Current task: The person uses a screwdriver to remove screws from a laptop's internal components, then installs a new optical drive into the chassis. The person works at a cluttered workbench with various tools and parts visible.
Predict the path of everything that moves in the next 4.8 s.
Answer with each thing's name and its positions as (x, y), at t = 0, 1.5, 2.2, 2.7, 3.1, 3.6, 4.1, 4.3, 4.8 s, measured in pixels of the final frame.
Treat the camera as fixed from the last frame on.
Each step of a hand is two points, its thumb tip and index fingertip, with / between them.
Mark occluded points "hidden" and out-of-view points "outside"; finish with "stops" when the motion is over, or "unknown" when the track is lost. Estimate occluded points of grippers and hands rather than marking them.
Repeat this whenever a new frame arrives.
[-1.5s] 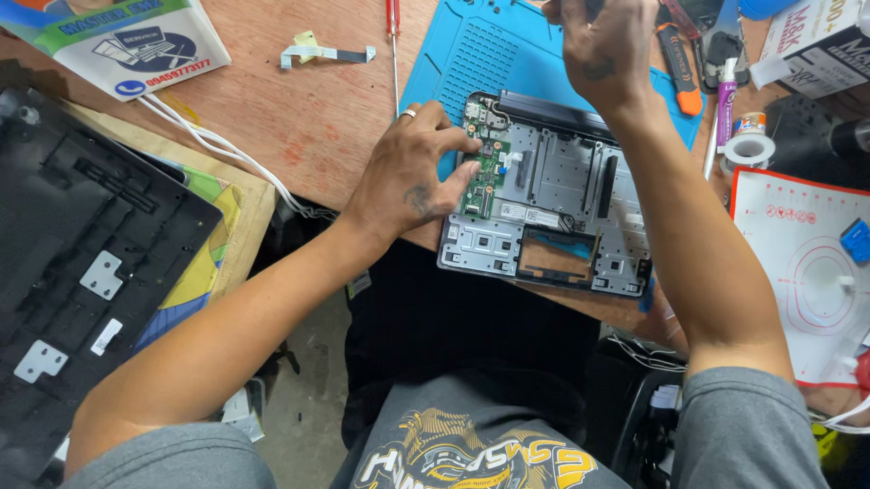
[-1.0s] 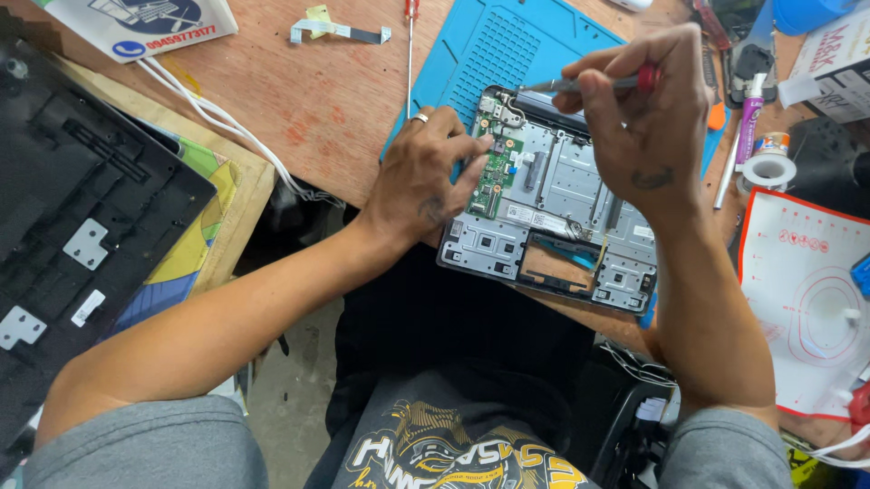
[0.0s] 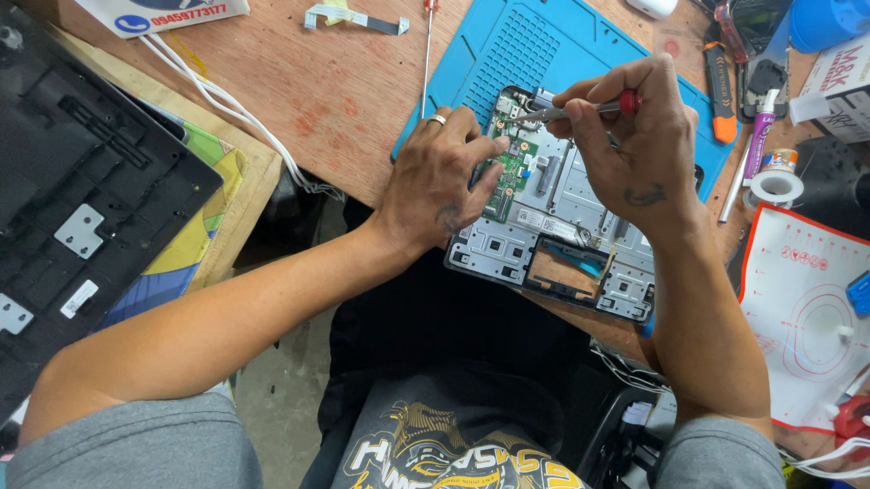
silver precision screwdriver with red cap: (571, 111) (579, 110) (557, 114) (553, 113) (549, 117) (541, 95) stops
left hand: (499, 168)/(498, 148) (496, 172)/(493, 121) (496, 169)/(491, 114) stops
right hand: (574, 97)/(604, 99) (589, 100)/(615, 97) (563, 100)/(591, 105) (560, 98)/(588, 106) (560, 112)/(579, 111) (515, 103)/(543, 74) (518, 82)/(539, 69) (514, 94)/(537, 75) (530, 109)/(543, 90)

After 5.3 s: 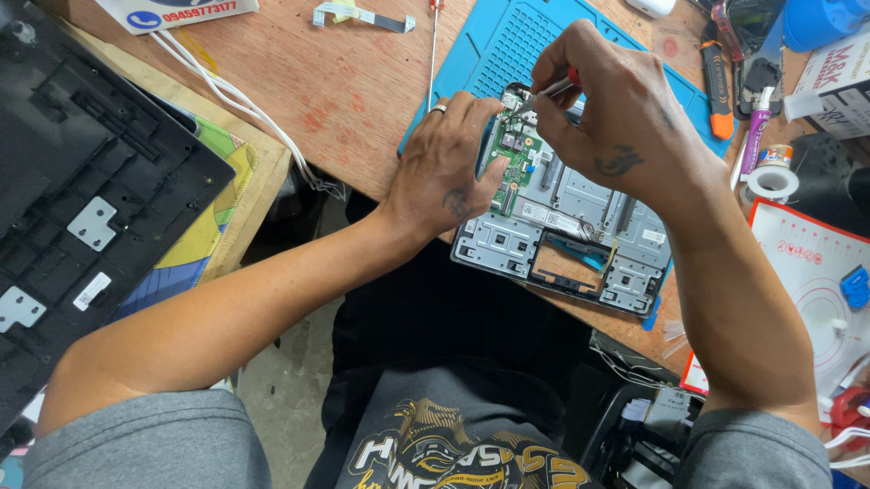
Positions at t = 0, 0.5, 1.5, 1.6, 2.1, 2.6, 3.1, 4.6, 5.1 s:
silver precision screwdriver with red cap: (552, 90) (554, 88) (552, 98) (553, 99) (643, 47) outside (651, 10) outside (660, 2)
left hand: (499, 161)/(496, 107) (500, 161)/(496, 103) (503, 163)/(498, 105) (504, 163)/(499, 104) (510, 175)/(503, 109) (511, 177)/(501, 109) (506, 141)/(496, 100) (504, 122)/(490, 128) (507, 120)/(494, 123)
right hand: (538, 102)/(556, 85) (511, 78)/(531, 60) (524, 103)/(548, 83) (524, 102)/(547, 84) (611, 47)/(622, 44) outside (628, 2)/(640, 2) outside unknown

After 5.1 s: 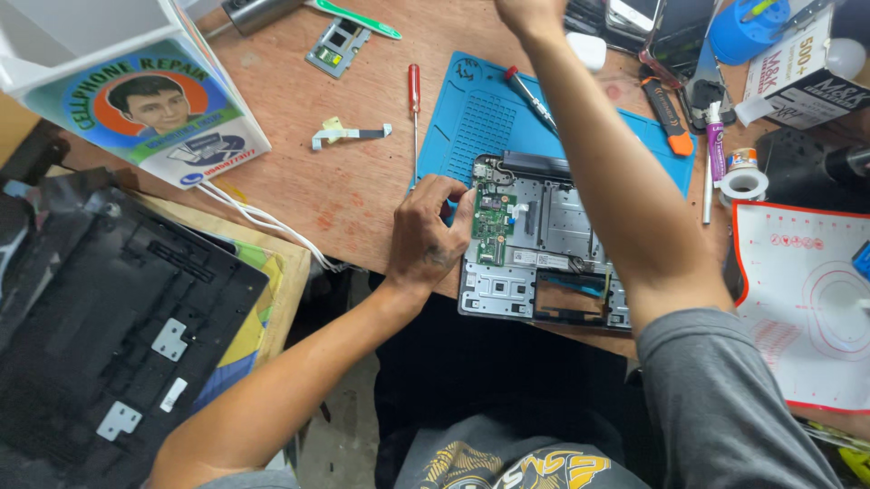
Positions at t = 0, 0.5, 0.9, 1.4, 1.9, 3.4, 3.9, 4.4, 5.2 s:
silver precision screwdriver with red cap: (536, 103) (536, 103) (536, 103) (536, 103) (536, 103) (536, 103) (536, 103) (536, 103) (555, 59)

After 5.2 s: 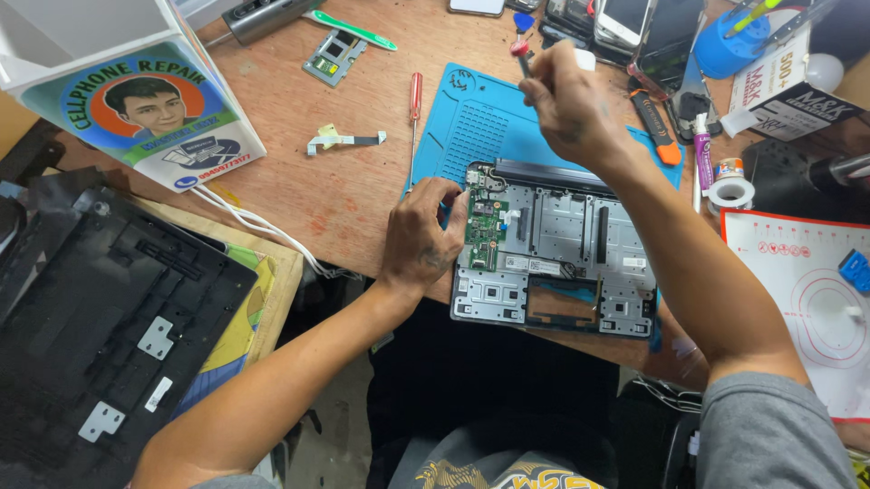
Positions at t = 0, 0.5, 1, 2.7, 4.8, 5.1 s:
silver precision screwdriver with red cap: (527, 71) (524, 43) (491, 48) (521, 43) hidden (521, 4)
right hand: (524, 85)/(540, 73) (527, 49)/(522, 29) (480, 65)/(466, 8) (525, 37)/outside unknown

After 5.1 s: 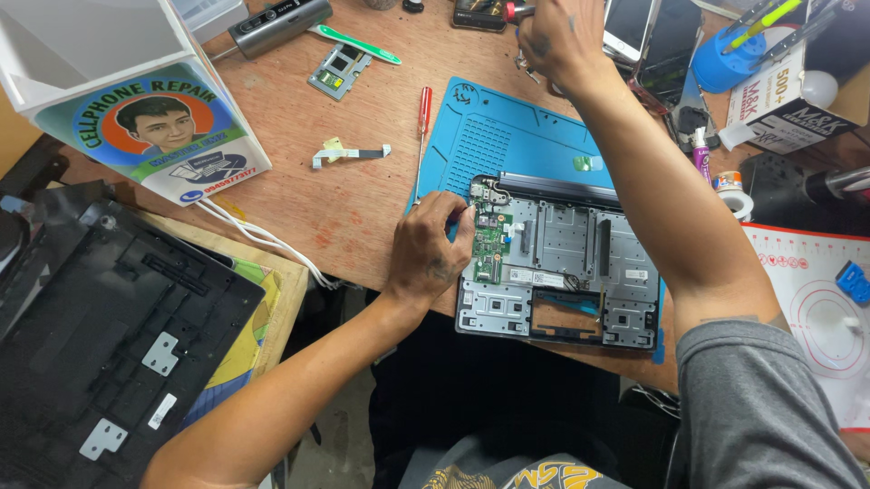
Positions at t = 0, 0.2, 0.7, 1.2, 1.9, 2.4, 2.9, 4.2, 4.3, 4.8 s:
silver precision screwdriver with red cap: (527, 11) (518, 58) (543, 190) (529, 212) (524, 216) (529, 219) (535, 217) (524, 215) stops
left hand: (472, 211)/(464, 218) (472, 212)/(463, 217) (474, 219)/(461, 228) (479, 226)/(468, 225) (478, 226)/(469, 225) (477, 242)/(485, 230) (476, 246)/(480, 225) (446, 242)/(466, 223) stops
right hand: (543, 17)/(538, 9) (520, 60)/(521, 29) (528, 195)/(546, 170) (514, 217)/(542, 192) (508, 226)/(536, 200) (514, 223)/(536, 197) (520, 221)/(539, 195) (505, 221)/(518, 202) (505, 223)/(525, 201) (500, 221)/(516, 202)

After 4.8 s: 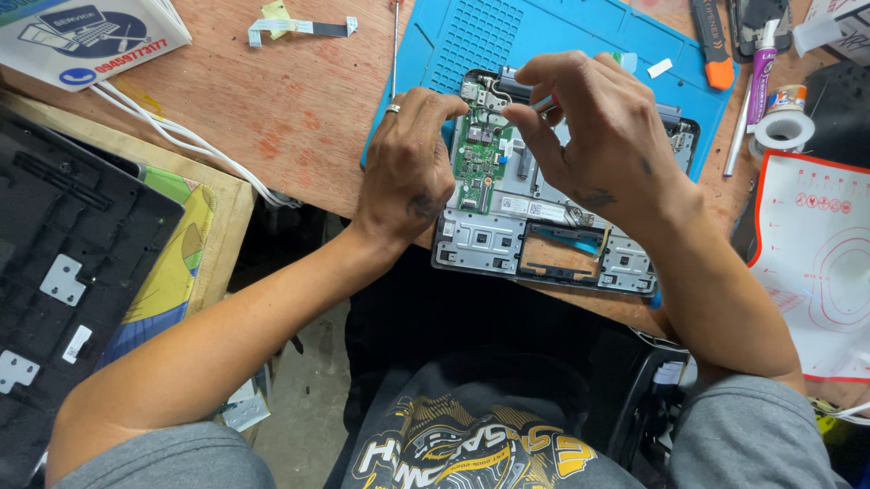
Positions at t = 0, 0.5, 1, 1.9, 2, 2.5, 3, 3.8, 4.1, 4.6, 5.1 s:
silver precision screwdriver with red cap: (540, 106) (535, 109) (535, 111) (539, 107) (539, 107) (537, 109) (537, 110) (526, 116) stops
left hand: (431, 132)/(458, 108) (432, 133)/(458, 111) (453, 146)/(480, 122) (448, 143)/(475, 121) (447, 143)/(476, 121) (446, 142)/(474, 120) (446, 141)/(473, 122) (481, 161)/(479, 127) (484, 161)/(477, 134) stops
right hand: (506, 111)/(533, 84) (521, 117)/(536, 78) (525, 125)/(537, 83) (511, 118)/(540, 77) (513, 118)/(538, 78) (517, 118)/(536, 81) (512, 120)/(536, 83) (510, 126)/(523, 87) stops

